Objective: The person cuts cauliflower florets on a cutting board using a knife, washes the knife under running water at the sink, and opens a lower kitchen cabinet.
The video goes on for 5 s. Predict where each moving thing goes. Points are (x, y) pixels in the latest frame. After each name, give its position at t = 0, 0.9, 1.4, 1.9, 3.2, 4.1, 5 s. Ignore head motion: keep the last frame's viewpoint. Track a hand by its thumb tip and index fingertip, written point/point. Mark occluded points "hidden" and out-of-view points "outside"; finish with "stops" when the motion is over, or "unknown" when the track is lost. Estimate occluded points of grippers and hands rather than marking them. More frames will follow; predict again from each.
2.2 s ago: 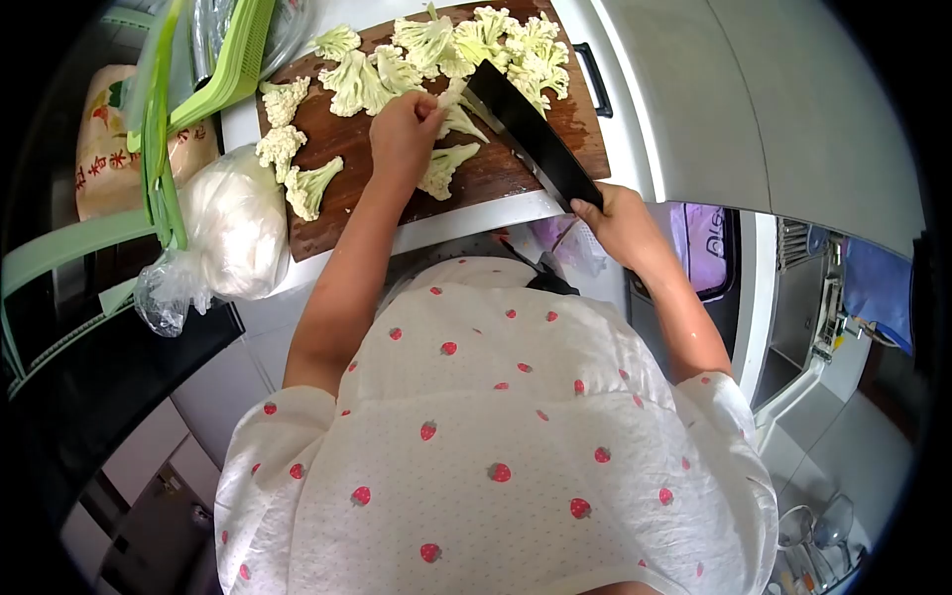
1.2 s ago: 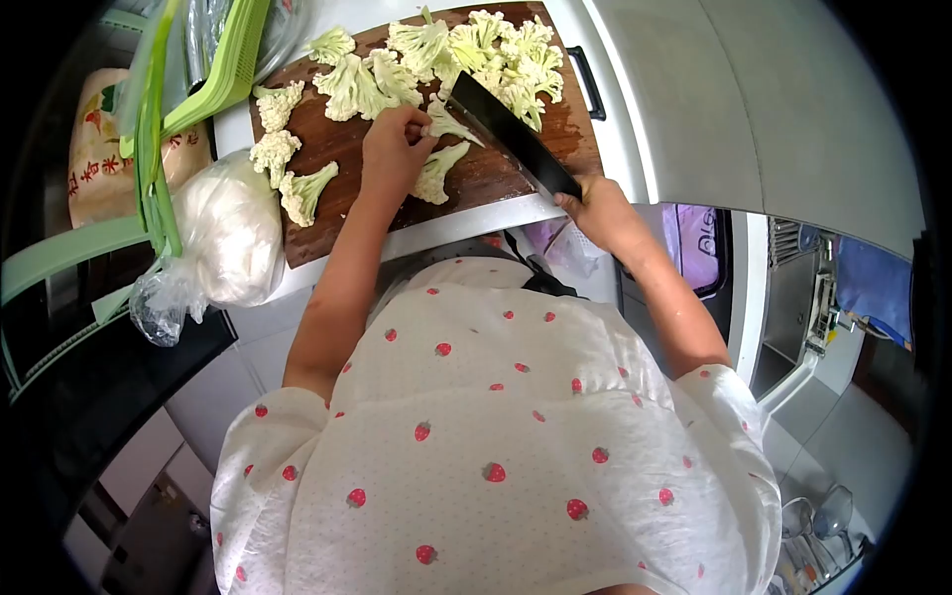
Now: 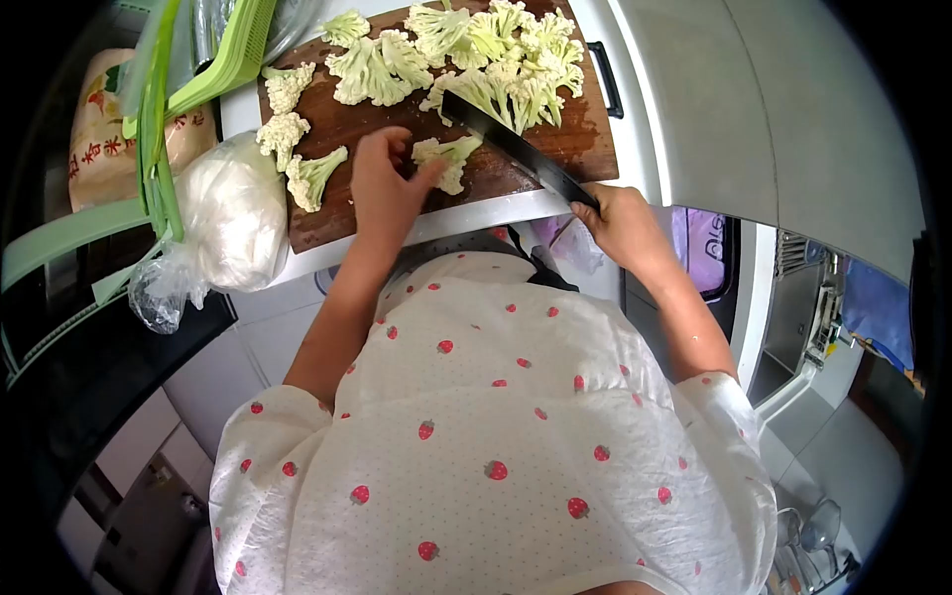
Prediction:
black kitchen knife: (524, 152) (522, 175) (516, 131) (523, 163) (517, 164) (499, 146) (504, 156)
cauliflower floret: (445, 159) (432, 138) (434, 147) (435, 145) (428, 132) (432, 139) (425, 132)
left hand: (437, 160)/(405, 136) (434, 157)/(413, 131) (429, 163)/(410, 139) (424, 157)/(407, 138) (427, 145)/(408, 133) (425, 153)/(409, 137) (413, 151)/(399, 143)
right hand: (577, 206)/(583, 205) (583, 220)/(588, 215) (557, 193)/(569, 200) (572, 216)/(589, 218) (571, 219)/(581, 215) (548, 205)/(563, 208) (550, 213)/(559, 215)

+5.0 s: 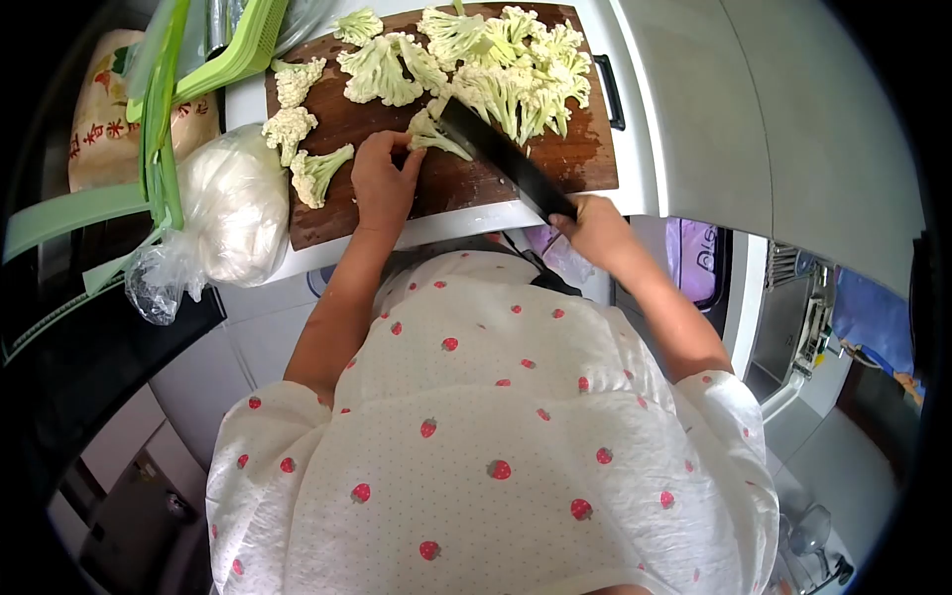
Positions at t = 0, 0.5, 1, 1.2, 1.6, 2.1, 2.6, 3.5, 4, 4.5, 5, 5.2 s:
black kitchen knife: (510, 162) (508, 174) (505, 145) (506, 173) (517, 163) (501, 145) (507, 158) (511, 162) (488, 158) (514, 174) (509, 154) (519, 158)
cauliflower floret: (434, 134) (432, 142) (441, 142) (422, 116) (422, 116) hidden hidden hidden hidden hidden hidden hidden
large cauliflower floret: (378, 71) (378, 71) (378, 71) (372, 64) (349, 59) (391, 149) (413, 152) stops
left hand: (420, 152)/(407, 143) (420, 155)/(406, 147) (427, 141)/(411, 127) (387, 69)/(356, 50) (348, 85)/(343, 55) (409, 185)/(414, 154) (415, 174)/(395, 140) (425, 163)/(392, 129) (424, 165)/(392, 134) (421, 162)/(391, 131) (414, 165)/(386, 138) (405, 167)/(387, 145)
right hand: (553, 219)/(561, 221) (563, 224)/(574, 220) (550, 202)/(562, 202) (558, 225)/(566, 225) (559, 219)/(569, 223) (541, 208)/(545, 208) (553, 210)/(559, 215) (561, 220)/(565, 213) (548, 207)/(549, 200) (567, 224)/(577, 224) (553, 214)/(559, 219) (564, 216)/(571, 222)

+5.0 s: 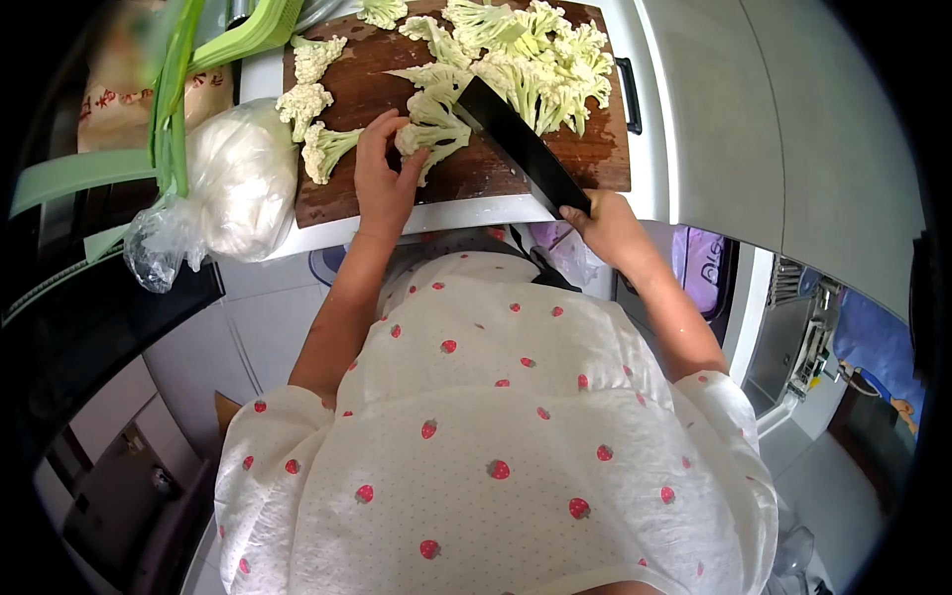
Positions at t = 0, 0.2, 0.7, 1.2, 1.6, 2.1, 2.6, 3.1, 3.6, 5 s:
black kitchen knife: (525, 147) (534, 151) (512, 146) (518, 146) (513, 147) (499, 141) (495, 150) (511, 133) (502, 153) (505, 140)
large cauliflower floret: (433, 131) (431, 131) (430, 135) (435, 140) (435, 140) (437, 142) (436, 146) (425, 149) (430, 150) hidden
left hand: (427, 150)/(402, 120) (419, 151)/(402, 127) (418, 152)/(403, 125) (419, 151)/(410, 122) (420, 153)/(410, 122) (422, 161)/(412, 131) (414, 163)/(411, 136) (407, 166)/(402, 139) (411, 166)/(404, 139) (410, 157)/(388, 131)
right hand: (565, 211)/(569, 216) (575, 213)/(582, 220) (564, 204)/(572, 206) (568, 213)/(578, 218) (565, 210)/(575, 214) (564, 200)/(571, 202) (561, 205)/(566, 204) (552, 193)/(563, 193) (568, 208)/(572, 206) (548, 202)/(556, 199)

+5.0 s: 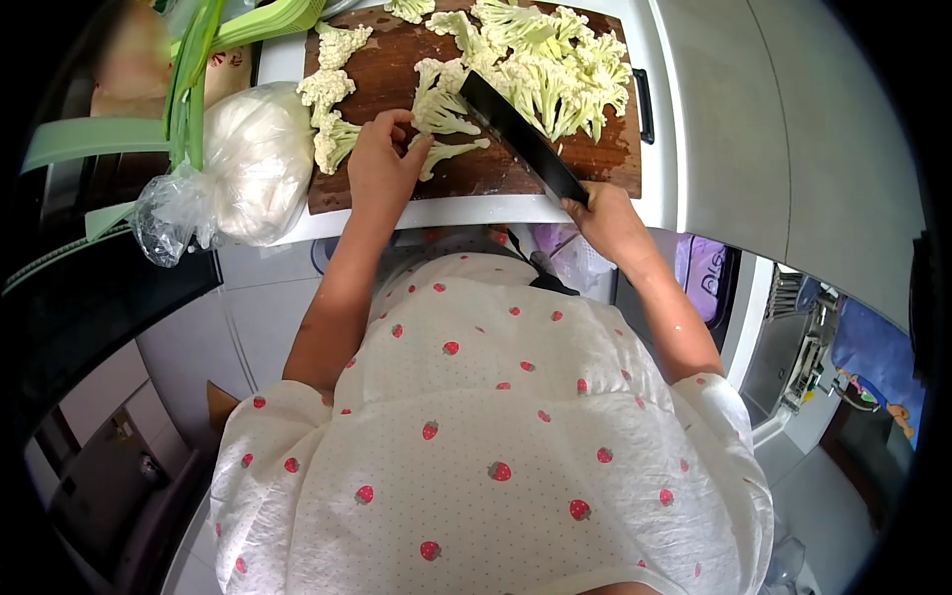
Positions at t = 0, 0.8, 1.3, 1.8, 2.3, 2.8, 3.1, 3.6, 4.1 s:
black kitchen knife: (525, 140) (527, 152) (521, 150) (509, 121) (520, 150) (517, 151) (491, 138) (507, 155) (520, 162)
left hand: (430, 149)/(409, 123) (438, 123)/(422, 110) (436, 117)/(423, 114) (431, 131)/(427, 116) (432, 136)/(430, 120) (435, 133)/(433, 124) (438, 135)/(436, 126) (424, 174)/(407, 153) (431, 146)/(420, 132)
right hand: (564, 203)/(571, 200) (573, 213)/(578, 212) (579, 206)/(582, 204) (554, 184)/(559, 184) (573, 208)/(578, 207) (576, 209)/(578, 203) (552, 195)/(556, 196) (563, 205)/(571, 204) (577, 218)/(584, 217)

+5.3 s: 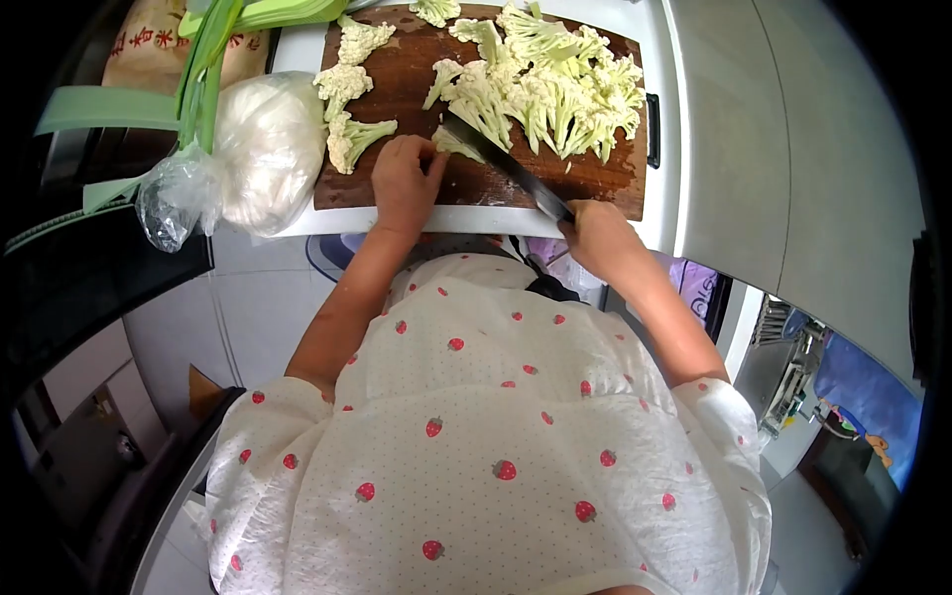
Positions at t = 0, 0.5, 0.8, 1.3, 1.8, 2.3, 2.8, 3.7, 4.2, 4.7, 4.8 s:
black kitchen knife: (512, 168) (511, 183) (520, 169) (524, 173) (506, 182) (480, 164) (502, 164) (506, 163) (483, 170) (496, 146) (504, 152)
long-stemmed cauliflower floret: (354, 141) (358, 136) (363, 137) (427, 148) (418, 154) (419, 157) (416, 150) (421, 142) (416, 152) (433, 156) (431, 158)
left hand: (442, 155)/(429, 154) (387, 154)/(378, 125) (361, 158)/(367, 122) (413, 168)/(401, 140) (407, 176)/(391, 155) (403, 177)/(392, 157) (400, 171)/(390, 154) (407, 156)/(393, 142) (404, 163)/(391, 149) (430, 155)/(406, 137) (425, 166)/(394, 140)
right hand: (568, 228)/(568, 226) (569, 237)/(575, 236) (568, 226)/(572, 221) (565, 230)/(565, 217) (555, 233)/(560, 225) (535, 210)/(542, 203) (554, 216)/(567, 221) (555, 224)/(569, 235) (539, 215)/(549, 215) (543, 212)/(555, 219) (548, 216)/(560, 223)

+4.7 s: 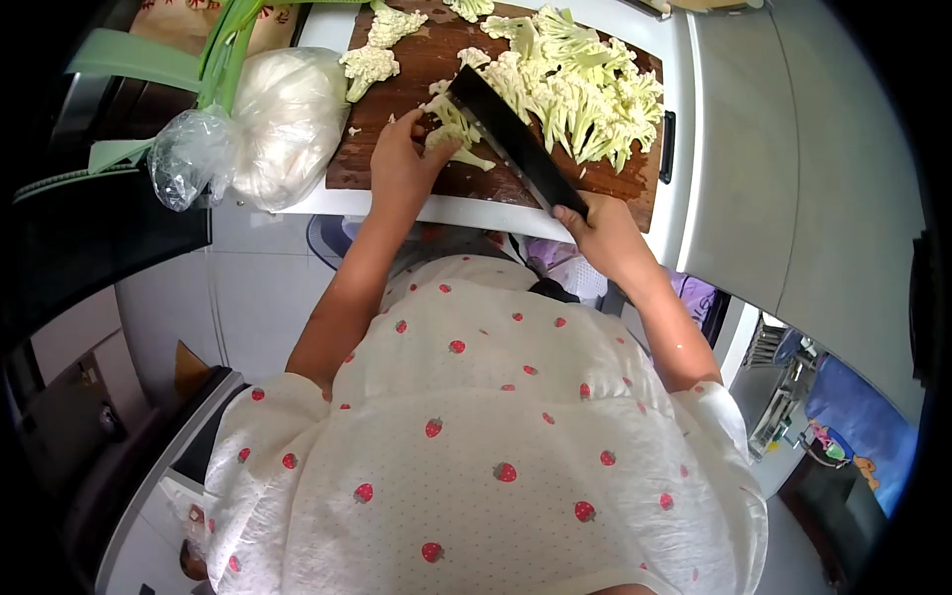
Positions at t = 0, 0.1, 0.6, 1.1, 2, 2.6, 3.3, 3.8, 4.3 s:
black kitchen knife: (518, 143) (526, 149) (510, 174) (540, 143) (684, 127) (666, 119) (508, 146) (516, 124) (517, 141)
broad cauliflower floret: (567, 39) (567, 39) (567, 39) (567, 39) (575, 30) (581, 1) (403, 157) (452, 141) (442, 132)
left hand: (450, 145)/(427, 125) (444, 155)/(416, 126) (432, 153)/(420, 152) (445, 111)/(415, 73) (581, 20)/outside (578, 3)/outside (403, 176)/(398, 124) (424, 157)/(447, 114) (427, 156)/(420, 112)
right hand: (558, 212)/(568, 220) (563, 216)/(573, 225) (567, 223)/(573, 224) (572, 215)/(577, 222) (675, 176)/(674, 186) (655, 176)/(658, 179) (560, 204)/(560, 200) (555, 187)/(553, 183) (565, 200)/(566, 197)

